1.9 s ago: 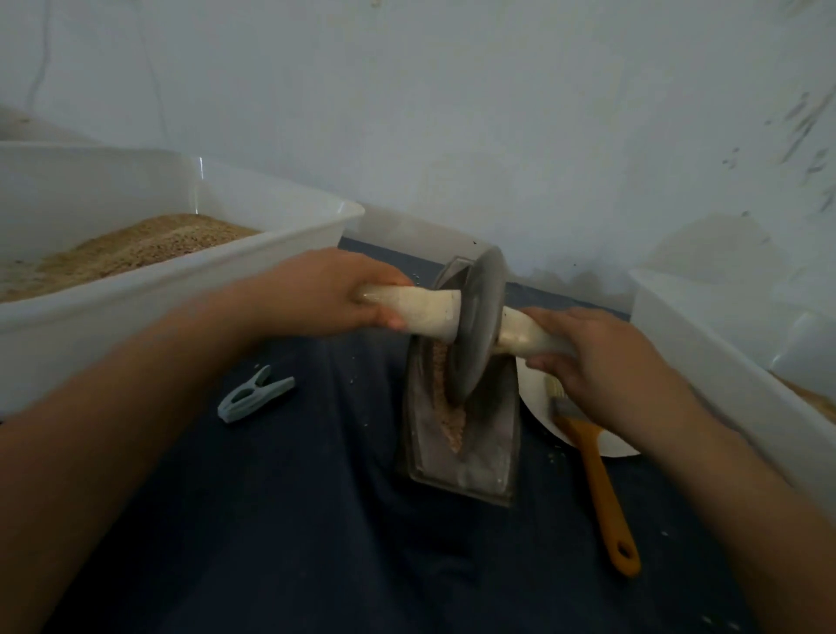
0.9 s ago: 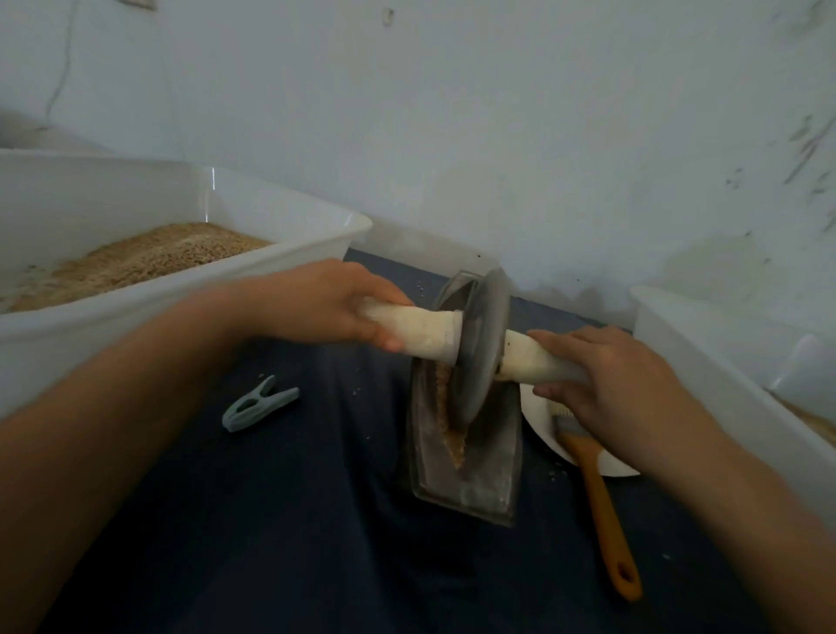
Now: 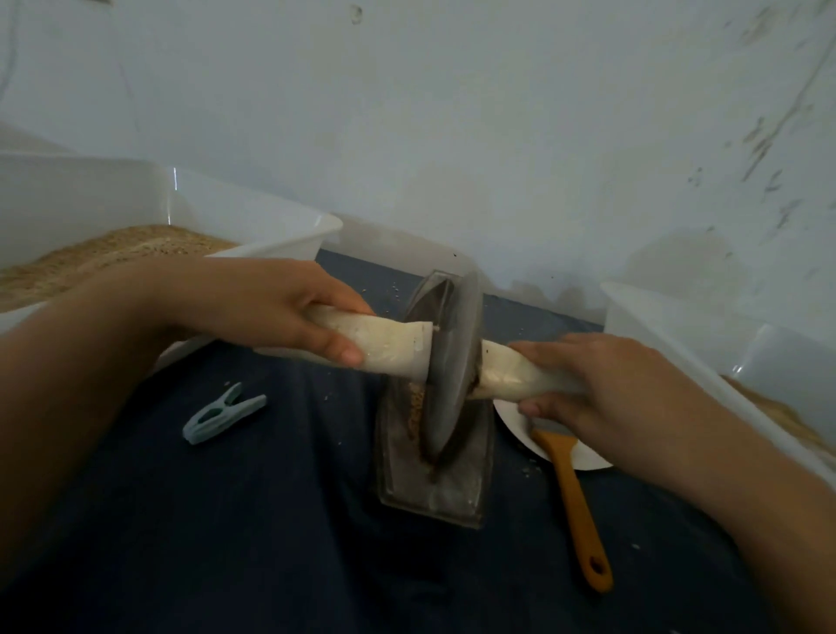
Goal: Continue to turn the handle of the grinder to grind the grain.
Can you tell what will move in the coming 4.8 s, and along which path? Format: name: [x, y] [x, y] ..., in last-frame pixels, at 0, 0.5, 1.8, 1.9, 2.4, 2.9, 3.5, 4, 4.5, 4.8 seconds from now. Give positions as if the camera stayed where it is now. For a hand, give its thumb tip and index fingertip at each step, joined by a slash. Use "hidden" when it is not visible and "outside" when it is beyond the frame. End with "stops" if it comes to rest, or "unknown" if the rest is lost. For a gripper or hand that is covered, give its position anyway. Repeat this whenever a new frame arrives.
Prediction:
metal grinding wheel with white handles: [455, 361] [454, 358] [451, 354] [455, 364] [455, 342] [451, 326] [450, 333] [455, 358] [459, 351] [446, 341]
left hand: [377, 367]/[393, 345] [370, 361]/[392, 342] [372, 356]/[402, 332] [357, 362]/[396, 346] [382, 344]/[410, 311] [379, 330]/[402, 279] [379, 335]/[401, 289] [376, 367]/[403, 339] [381, 357]/[409, 326] [378, 347]/[392, 324]
right hand: [504, 382]/[484, 316] [496, 375]/[483, 312] [494, 370]/[483, 310] [504, 385]/[483, 321] [492, 361]/[486, 307] [493, 339]/[493, 286] [493, 348]/[492, 291] [498, 378]/[484, 316] [499, 371]/[485, 307] [495, 356]/[484, 299]

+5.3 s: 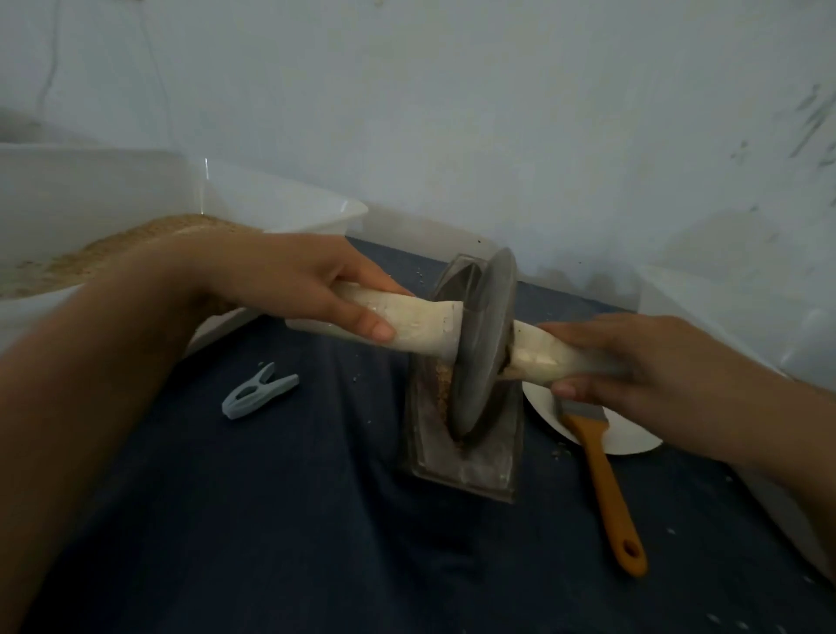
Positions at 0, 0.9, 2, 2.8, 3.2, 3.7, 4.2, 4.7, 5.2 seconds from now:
metal grinding wheel with white handles: [485, 341] [477, 312] [491, 343] [488, 341] [479, 318] [479, 305] [482, 336] [484, 335] [480, 306]
left hand: [395, 336]/[438, 313] [404, 313]/[424, 264] [397, 337]/[438, 308] [399, 337]/[435, 316] [404, 321]/[427, 279] [403, 309]/[423, 262] [392, 335]/[421, 323] [398, 337]/[434, 310] [410, 303]/[428, 258]
right hand: [541, 375]/[509, 311] [525, 334]/[520, 278] [548, 383]/[520, 322] [542, 375]/[516, 317] [528, 344]/[519, 286] [528, 328]/[526, 274] [538, 361]/[515, 305] [540, 363]/[517, 306] [526, 329]/[527, 274]

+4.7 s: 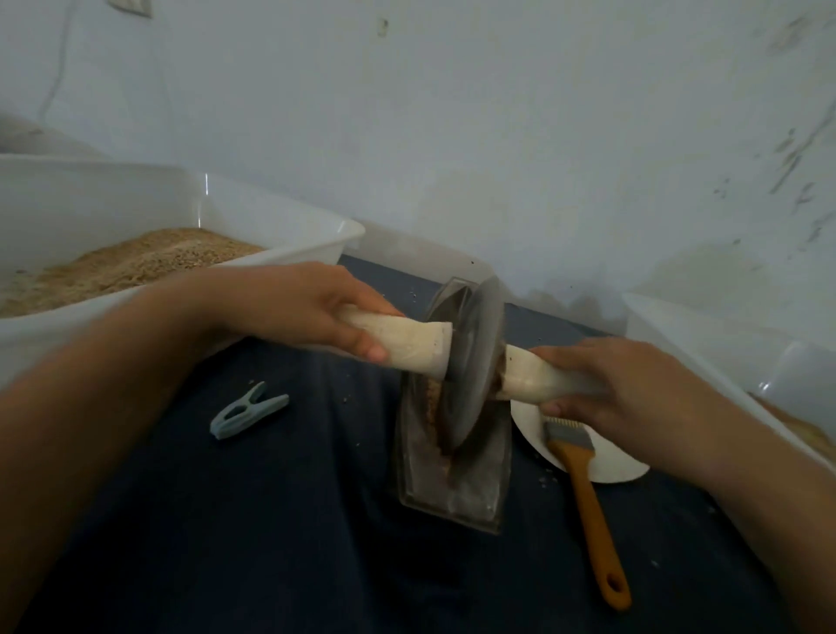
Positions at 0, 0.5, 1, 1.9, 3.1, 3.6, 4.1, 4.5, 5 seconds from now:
metal grinding wheel with white handles: [474, 361] [472, 331] [472, 339] [472, 329] [474, 337] [478, 369] [475, 357] [467, 331] [471, 358]
left hand: [390, 361]/[426, 335] [403, 325]/[422, 281] [401, 337]/[425, 298] [404, 318]/[424, 273] [403, 325]/[425, 280] [386, 363]/[426, 339] [394, 354]/[428, 323] [396, 328]/[415, 287] [392, 352]/[422, 335]
right hand: [529, 390]/[508, 332] [516, 355]/[518, 301] [523, 362]/[515, 311] [521, 359]/[522, 304] [528, 364]/[526, 312] [547, 413]/[523, 353] [535, 387]/[520, 329] [526, 357]/[526, 304] [539, 396]/[520, 337]

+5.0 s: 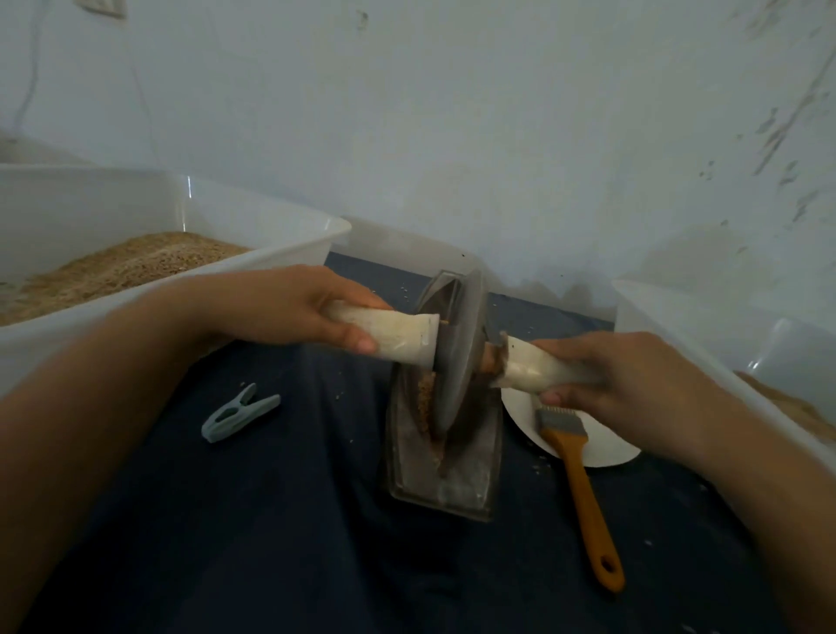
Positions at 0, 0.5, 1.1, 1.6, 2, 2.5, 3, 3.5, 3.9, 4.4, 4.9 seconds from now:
metal grinding wheel with white handles: [460, 350] [462, 355] [464, 336] [469, 319] [462, 351] [453, 315] [461, 319] [462, 355] [454, 320] [461, 330] [463, 358]
left hand: [380, 348]/[411, 329] [375, 356]/[408, 338] [397, 325]/[420, 285] [413, 300]/[432, 261] [389, 343]/[426, 319] [392, 317]/[416, 267] [401, 314]/[419, 260] [388, 341]/[426, 305] [390, 320]/[414, 262] [402, 326]/[420, 269] [377, 348]/[426, 294]
right hand: [529, 384]/[509, 327] [536, 385]/[514, 329] [519, 355]/[512, 309] [517, 339]/[507, 304] [519, 362]/[504, 322] [511, 331]/[506, 282] [517, 334]/[505, 286] [522, 382]/[498, 336] [509, 335]/[500, 288] [515, 349]/[498, 307] [531, 390]/[510, 349]

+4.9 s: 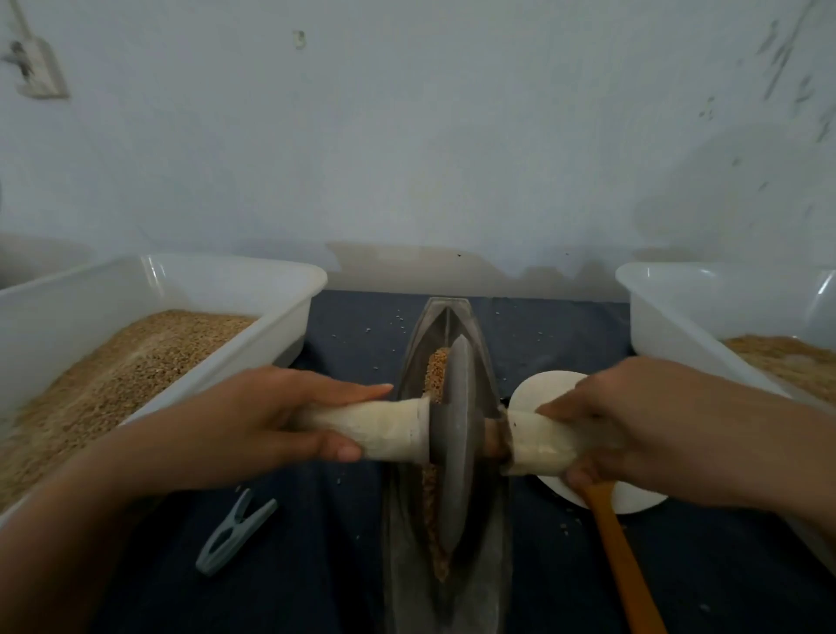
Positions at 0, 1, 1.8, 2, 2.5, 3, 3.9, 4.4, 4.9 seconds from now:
metal grinding wheel with white handles: [456, 437] [456, 385] [455, 379] [450, 389] [449, 375] [455, 444] [456, 398] [452, 443] [452, 402]
left hand: [356, 454]/[402, 373] [382, 406]/[397, 337] [390, 406]/[392, 340] [378, 417]/[400, 344] [379, 398]/[390, 326] [361, 448]/[404, 388] [388, 422]/[403, 341] [354, 461]/[399, 381] [375, 424]/[400, 352]
right hand: [539, 457]/[510, 405] [520, 392]/[496, 349] [517, 382]/[493, 331] [507, 389]/[487, 346] [512, 377]/[486, 323] [530, 461]/[494, 393] [511, 400]/[484, 354] [524, 454]/[495, 401] [503, 401]/[485, 366]

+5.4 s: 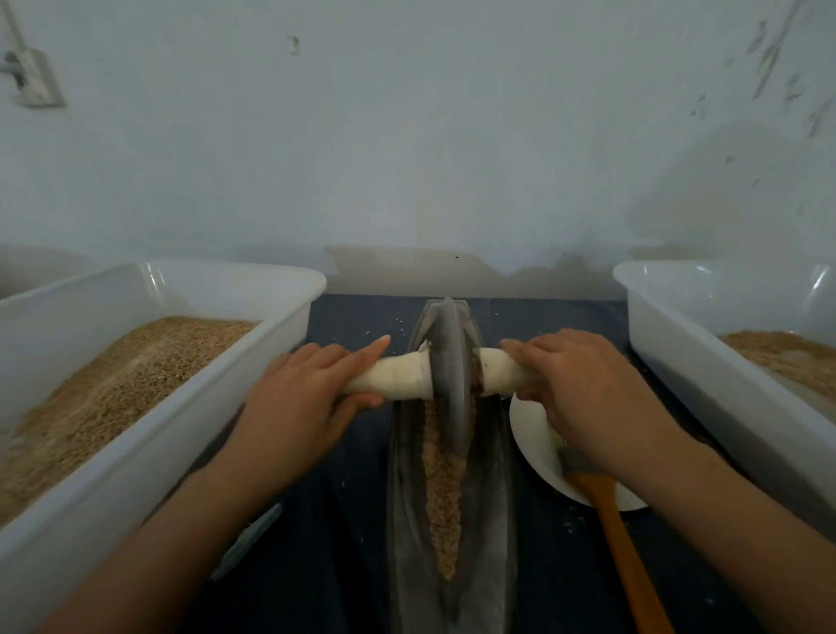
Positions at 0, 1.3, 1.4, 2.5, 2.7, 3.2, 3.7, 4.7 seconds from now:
metal grinding wheel with white handles: [452, 374] [448, 391] [447, 371] [455, 435] [459, 407] [456, 439] [458, 378] [460, 448]
left hand: [384, 394]/[393, 323] [377, 425]/[397, 346] [383, 396]/[390, 322] [367, 456]/[403, 376] [385, 429]/[405, 349] [368, 456]/[403, 383] [387, 392]/[400, 323] [371, 461]/[406, 378]
right hand: [508, 379]/[480, 327] [502, 386]/[471, 338] [504, 372]/[479, 314] [519, 446]/[493, 396] [511, 407]/[479, 361] [521, 442]/[490, 398] [503, 382]/[484, 332] [527, 470]/[494, 400]

